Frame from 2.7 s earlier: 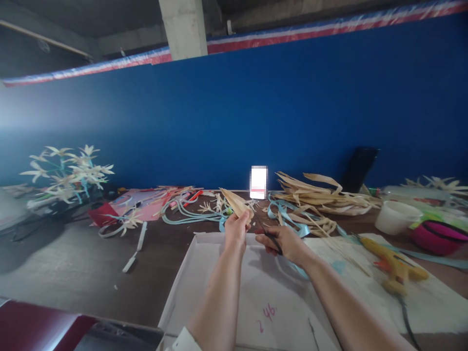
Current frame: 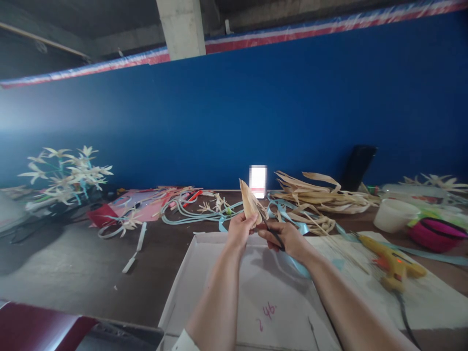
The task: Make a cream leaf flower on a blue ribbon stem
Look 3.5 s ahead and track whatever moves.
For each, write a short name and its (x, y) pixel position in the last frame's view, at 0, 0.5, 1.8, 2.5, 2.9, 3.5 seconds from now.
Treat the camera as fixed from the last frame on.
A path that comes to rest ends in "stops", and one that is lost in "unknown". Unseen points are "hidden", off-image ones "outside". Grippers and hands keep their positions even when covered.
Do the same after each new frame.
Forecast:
cream corn husk leaf: (249, 203) (250, 202) (253, 202) (256, 202) stops

